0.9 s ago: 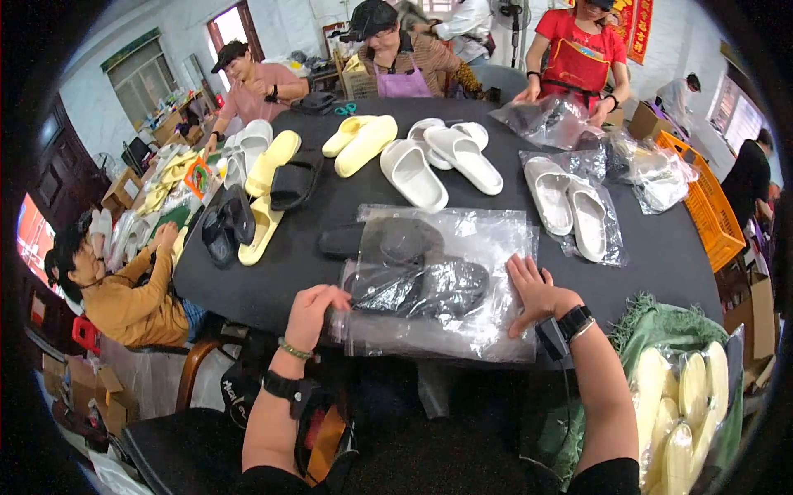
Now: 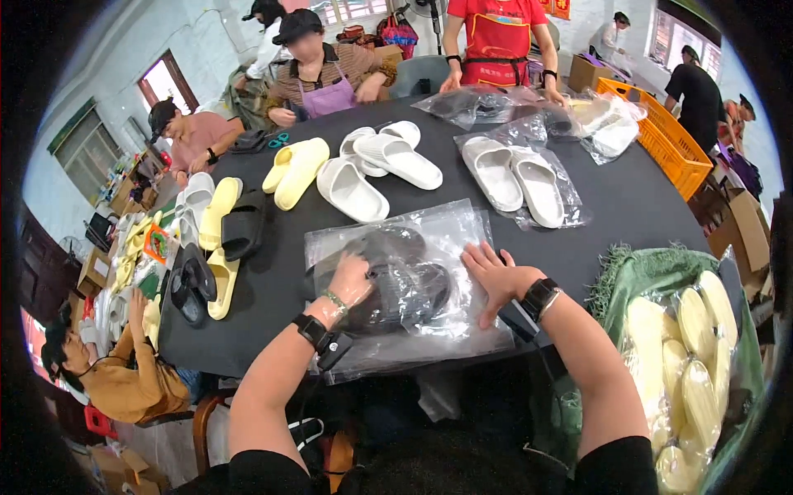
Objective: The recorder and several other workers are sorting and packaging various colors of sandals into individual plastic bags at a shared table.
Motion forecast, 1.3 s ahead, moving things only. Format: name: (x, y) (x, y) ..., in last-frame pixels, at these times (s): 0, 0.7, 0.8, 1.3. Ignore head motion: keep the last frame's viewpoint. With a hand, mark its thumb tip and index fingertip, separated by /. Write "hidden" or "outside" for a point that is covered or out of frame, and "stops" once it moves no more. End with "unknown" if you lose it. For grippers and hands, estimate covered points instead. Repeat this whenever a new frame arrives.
pair of black slide sandals: (382, 280) (261, 264) (289, 255) (379, 288)
left hand: (371, 281)/(373, 266) (258, 269)/(248, 266) (291, 259)/(276, 252) (386, 287)/(375, 270)

